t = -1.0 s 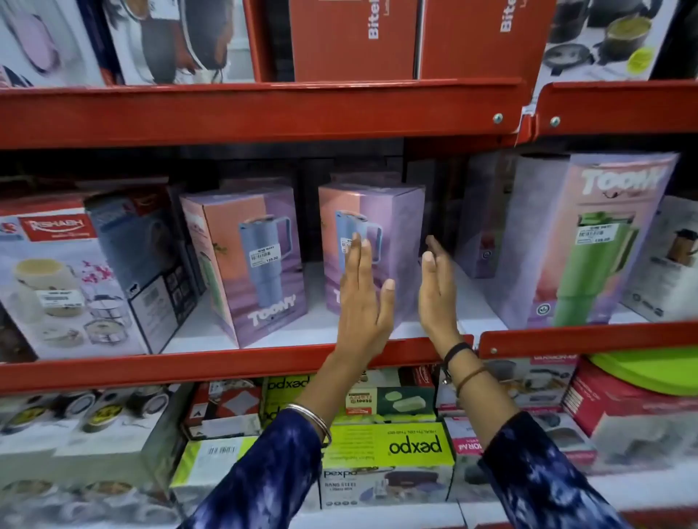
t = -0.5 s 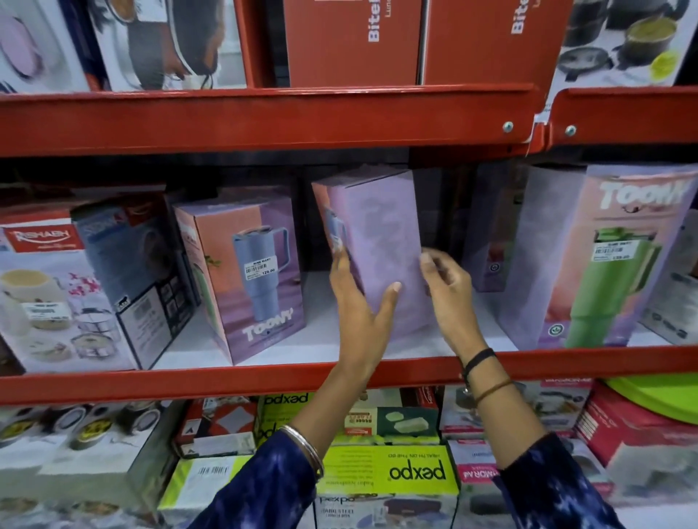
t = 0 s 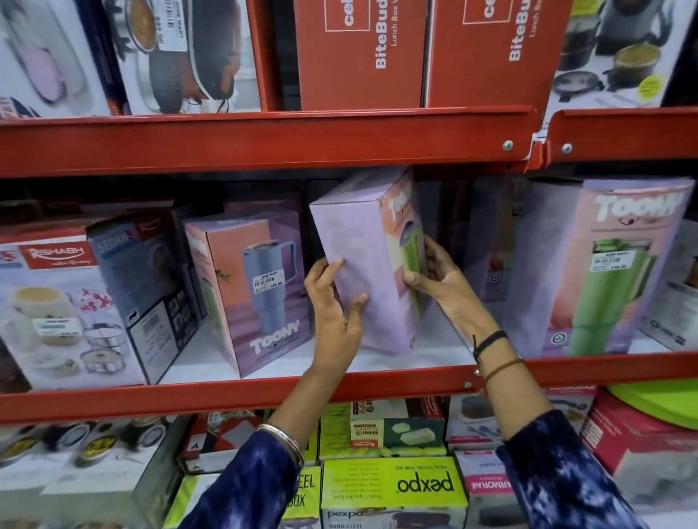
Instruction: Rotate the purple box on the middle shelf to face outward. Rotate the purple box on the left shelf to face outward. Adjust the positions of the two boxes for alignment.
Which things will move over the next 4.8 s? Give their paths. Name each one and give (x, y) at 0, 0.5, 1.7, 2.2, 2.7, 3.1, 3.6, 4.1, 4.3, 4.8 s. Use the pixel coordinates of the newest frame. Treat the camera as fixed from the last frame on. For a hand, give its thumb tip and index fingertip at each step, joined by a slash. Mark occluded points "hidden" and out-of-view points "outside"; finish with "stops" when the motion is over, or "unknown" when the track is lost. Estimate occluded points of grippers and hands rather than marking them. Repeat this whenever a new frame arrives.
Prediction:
purple Toony tumbler box: (373, 260) (386, 276) (385, 283) stops
purple Toony tumbler box: (251, 290) (251, 290) (251, 290) (249, 285) (269, 277) (250, 272) (255, 288) (247, 291) (242, 299) (232, 307)
left hand: (361, 288)/(338, 256) (354, 280)/(337, 249) (191, 291)/(177, 263) (213, 284)/(218, 272) (187, 256)/(226, 250) (146, 262)/(197, 251) (146, 282)/(203, 265) (141, 303)/(191, 274) (120, 318)/(181, 282) (112, 339)/(166, 296)
right hand: (403, 277)/(417, 238) (422, 285)/(430, 266) (232, 313)/(269, 279) (239, 315)/(258, 288) (238, 294)/(315, 260) (253, 293)/(296, 245) (274, 309)/(296, 272) (301, 299)/(293, 293) (305, 311)/(293, 300) (284, 327)/(284, 309)

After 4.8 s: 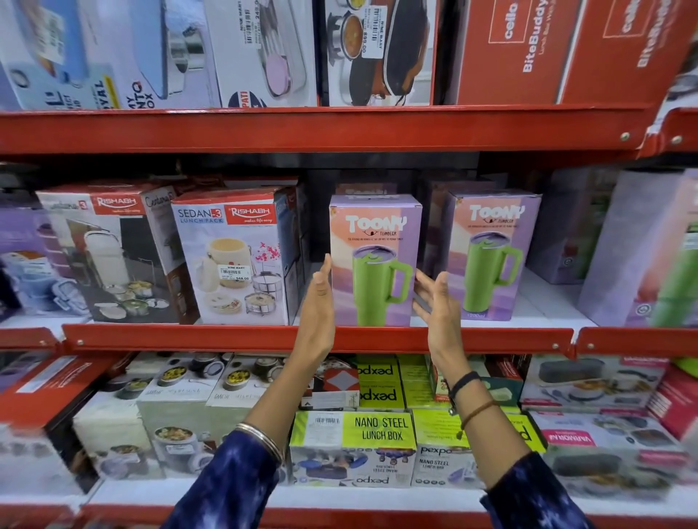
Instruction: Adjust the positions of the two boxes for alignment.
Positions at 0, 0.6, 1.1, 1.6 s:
left hand: (321, 271)/(329, 250) (441, 263)/(437, 250) (453, 255)/(453, 246) (459, 271)/(456, 256)
right hand: (440, 273)/(411, 268) (557, 260)/(543, 251) (561, 261)/(522, 261) (578, 272)/(533, 270)

